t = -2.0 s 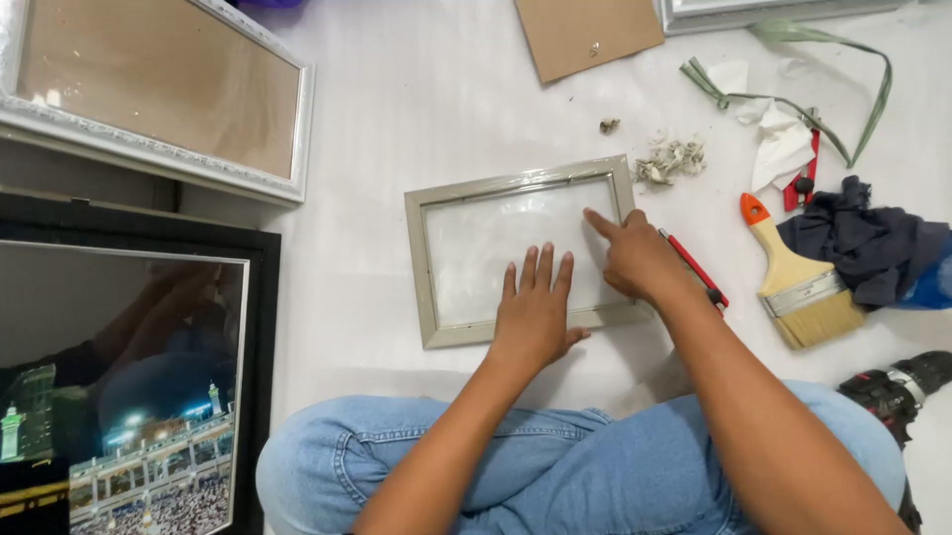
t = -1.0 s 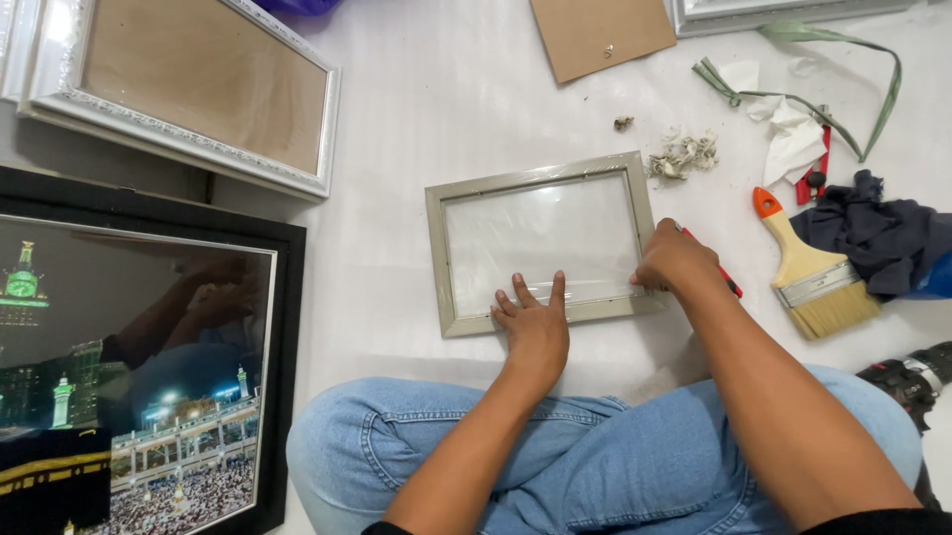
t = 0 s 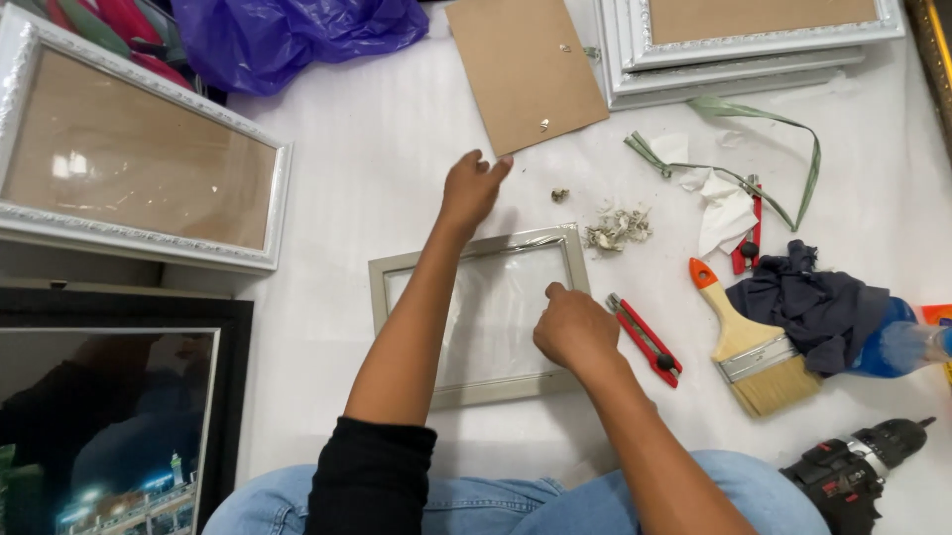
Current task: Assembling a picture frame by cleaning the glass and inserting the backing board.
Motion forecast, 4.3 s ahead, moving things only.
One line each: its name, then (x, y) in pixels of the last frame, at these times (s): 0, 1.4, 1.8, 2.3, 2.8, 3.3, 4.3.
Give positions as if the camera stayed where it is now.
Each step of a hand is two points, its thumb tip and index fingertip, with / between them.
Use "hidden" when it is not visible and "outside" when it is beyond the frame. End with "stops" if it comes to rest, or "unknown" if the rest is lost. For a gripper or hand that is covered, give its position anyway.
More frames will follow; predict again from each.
brown backing board: (525, 67) (654, 157) (649, 173) (690, 154) (521, 295) (489, 308) (493, 335)
left hand: (512, 159)/(478, 157) (560, 224)/(560, 225) (554, 225)/(555, 225) (533, 431)/(530, 365) (542, 436)/(529, 372) (524, 444)/(522, 386) (550, 450)/(516, 385)
right hand: (553, 315)/(555, 301) (612, 208)/(658, 213) (650, 194)/(721, 192) (757, 230)/(775, 203) (551, 267)/(506, 241) (520, 290)/(491, 250) (521, 302)/(482, 277)

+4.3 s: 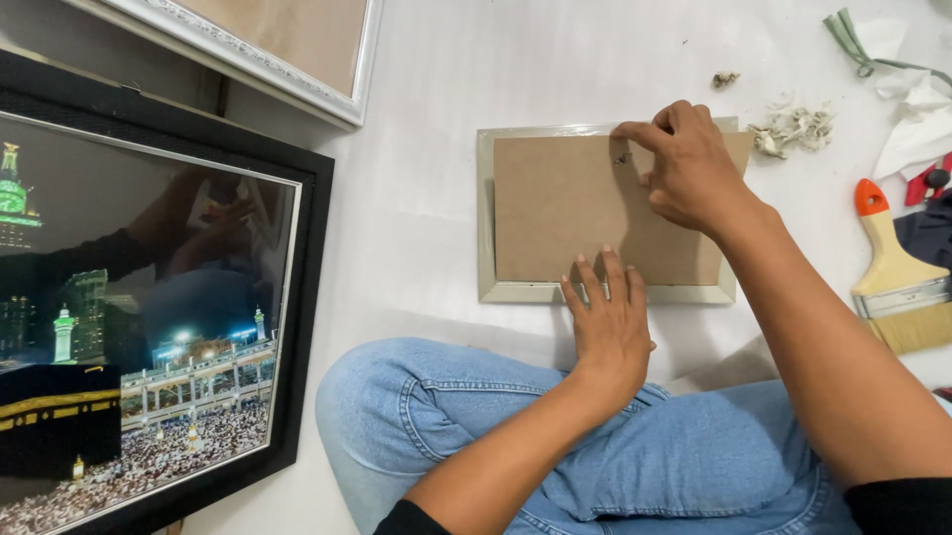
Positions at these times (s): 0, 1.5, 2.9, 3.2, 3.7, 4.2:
brown backing board: (613, 210) (611, 222) stops
left hand: (645, 338)/(624, 268) (639, 331)/(633, 259) (643, 317)/(627, 257) (642, 250)/(645, 152) (633, 247)/(626, 154) (638, 243)/(636, 155)
right hand: (655, 177)/(620, 139) (760, 166)/(757, 153) (711, 159)/(693, 151) (721, 164)/(695, 162) (728, 153)/(713, 142) (699, 161)/(712, 142)

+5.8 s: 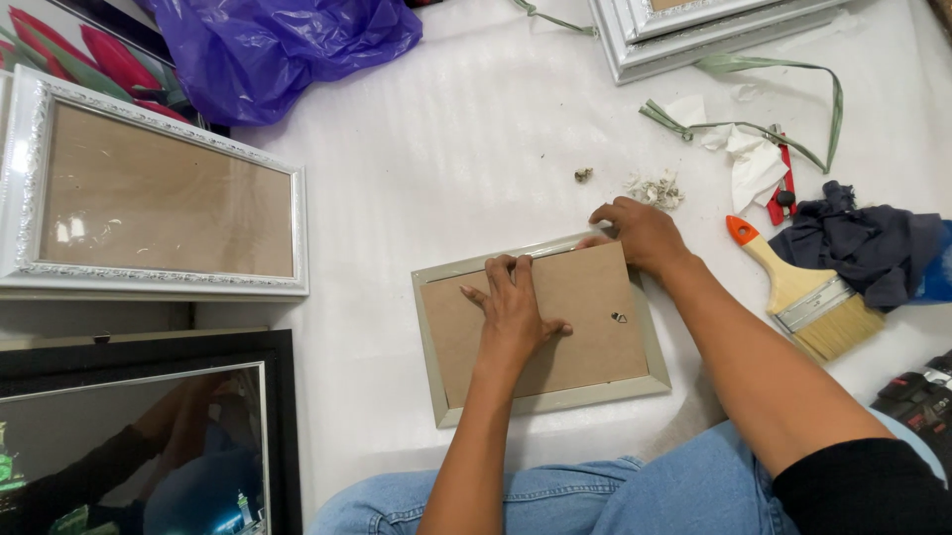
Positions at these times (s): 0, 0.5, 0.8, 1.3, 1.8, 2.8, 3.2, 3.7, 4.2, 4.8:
grey-beige picture frame with glass: (537, 327) (537, 327) (537, 327) (537, 327) (537, 327) (549, 314) (549, 295) (539, 291) (536, 293) (536, 283)
brown backing board: (534, 322) (536, 329) (538, 325) (543, 324) (543, 324) (549, 310) (550, 291) (540, 287) (537, 289) (536, 279)
red utility knife: (686, 296) (686, 296) (686, 296) (686, 296) (686, 296) (692, 278) (680, 261) (675, 253) (669, 286) (663, 278)
left hand: (563, 331)/(529, 260) (564, 333)/(531, 265) (562, 328)/(514, 266) (551, 325)/(511, 290) (463, 342)/(432, 308) (453, 340)/(440, 341) (450, 356)/(441, 348) (450, 345)/(428, 341) (480, 354)/(452, 336) (500, 358)/(447, 323)
right hand: (588, 243)/(595, 225) (595, 255)/(588, 254) (602, 266)/(596, 265) (583, 256)/(579, 238) (699, 281)/(702, 262) (680, 288)/(672, 271) (665, 271)/(658, 242) (671, 268)/(652, 232) (662, 305)/(639, 266) (652, 298)/(634, 252)

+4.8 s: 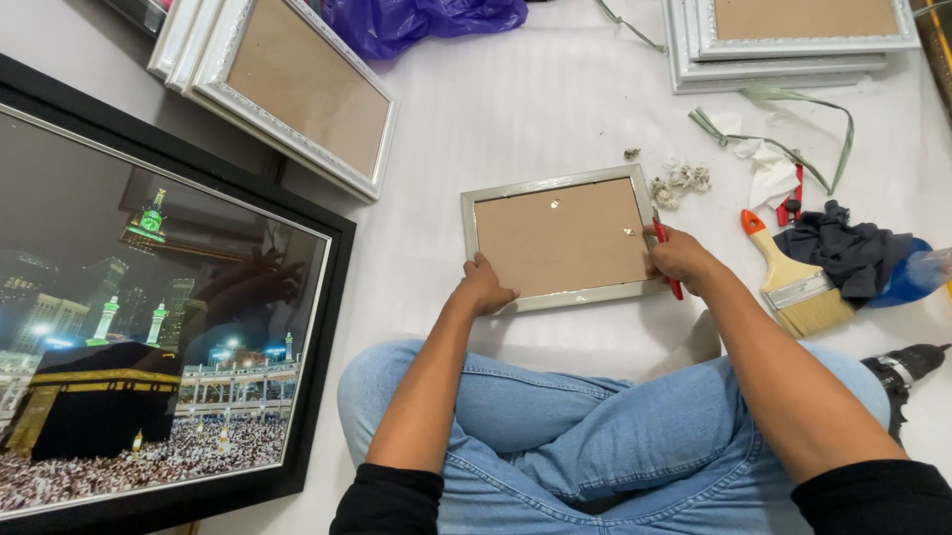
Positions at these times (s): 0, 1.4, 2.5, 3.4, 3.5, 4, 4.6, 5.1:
red utility knife: (666, 257) (627, 269) (625, 252) (603, 209) (602, 209) (680, 243) (702, 265) (702, 265)
paintbrush with orange-tipped handle: (791, 278) (791, 278) (791, 278) (791, 278) (791, 278) (791, 278) (798, 220) (531, 284)
left hand: (516, 292)/(477, 258) (509, 303)/(503, 240) (521, 287)/(502, 226) (534, 248)/(511, 203) (533, 248)/(511, 205) (514, 211)/(468, 189) (489, 259)/(465, 251) (495, 300)/(471, 292)
right hand: (654, 267)/(647, 234) (631, 292)/(624, 270) (623, 266)/(622, 256) (615, 224)/(596, 194) (614, 223)/(596, 195) (681, 257)/(684, 233) (785, 211)/(788, 216) (541, 286)/(529, 274)

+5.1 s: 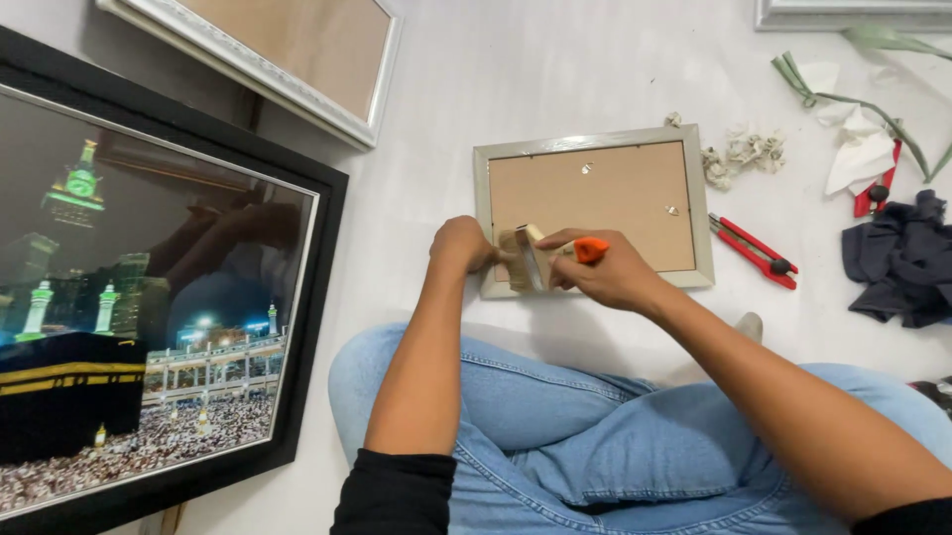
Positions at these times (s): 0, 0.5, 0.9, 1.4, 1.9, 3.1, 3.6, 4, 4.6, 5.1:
grey-beige picture frame with glass: (591, 211) (593, 214) (587, 195) (593, 203) (593, 193) (599, 196) (598, 192) (607, 198) stops
brown backing board: (591, 211) (593, 214) (587, 195) (593, 203) (593, 193) (599, 196) (598, 192) (607, 198) stops
paintbrush with orange-tipped handle: (543, 256) (713, 196) (634, 202) (603, 188) (596, 182) (659, 134) (718, 181) (668, 221) (533, 125) (717, 160)
left hand: (502, 261)/(475, 249) (507, 252)/(475, 240) (508, 203)/(465, 173) (501, 184)/(464, 184) (503, 171)/(478, 165) (514, 184)/(487, 165) (514, 185)/(486, 168) (504, 183)/(489, 184) (503, 177)/(492, 180) (509, 190)/(498, 191)
right hand: (555, 262)/(542, 244) (710, 210)/(699, 201) (628, 201)/(629, 201) (614, 199)/(604, 189) (603, 193)/(593, 178) (675, 131)/(677, 138) (725, 186)/(727, 180) (663, 229)/(671, 224) (554, 129)/(552, 126) (725, 163)/(735, 158)

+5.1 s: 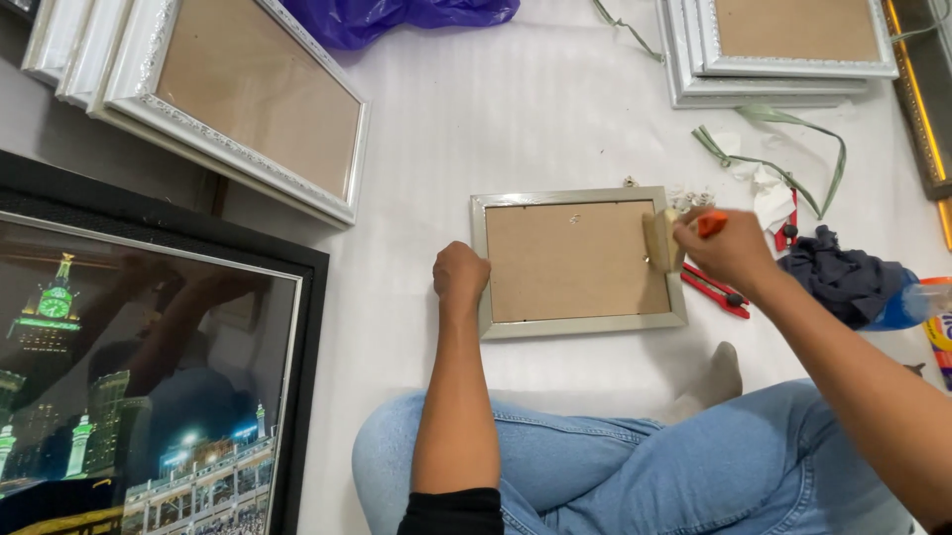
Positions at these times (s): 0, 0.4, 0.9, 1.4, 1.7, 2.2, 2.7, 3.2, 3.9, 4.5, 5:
grey-beige picture frame with glass: (576, 262) (574, 256) (578, 255) (586, 247) (581, 252) (545, 232) (548, 178) (444, 152) (268, 51) (278, 61) (281, 66)
brown backing board: (576, 262) (574, 256) (577, 255) (586, 247) (581, 253) (545, 232) (548, 178) (447, 152) (272, 52) (281, 62) (284, 68)
paintbrush with orange-tipped handle: (678, 236) (732, 269) (764, 322) (762, 330) stops
left hand: (483, 266)/(471, 267) (493, 263)/(475, 275) (503, 246)/(480, 274) (519, 236)/(504, 258) (516, 234)/(495, 265) (459, 222)/(439, 211) (438, 223)/(433, 175) (337, 185)/(308, 173) (153, 45)/(129, 42) (177, 56)/(121, 77) (211, 127)/(81, 115)
right hand: (675, 233)/(680, 227) (738, 255)/(737, 250) (727, 300)/(760, 279) (644, 238)/(672, 237) (643, 220)/(665, 259) (631, 210)/(630, 233) (637, 206)/(626, 216) (576, 245)/(600, 233) (572, 270)/(587, 240) (574, 269)/(590, 235) (583, 275)/(595, 239)

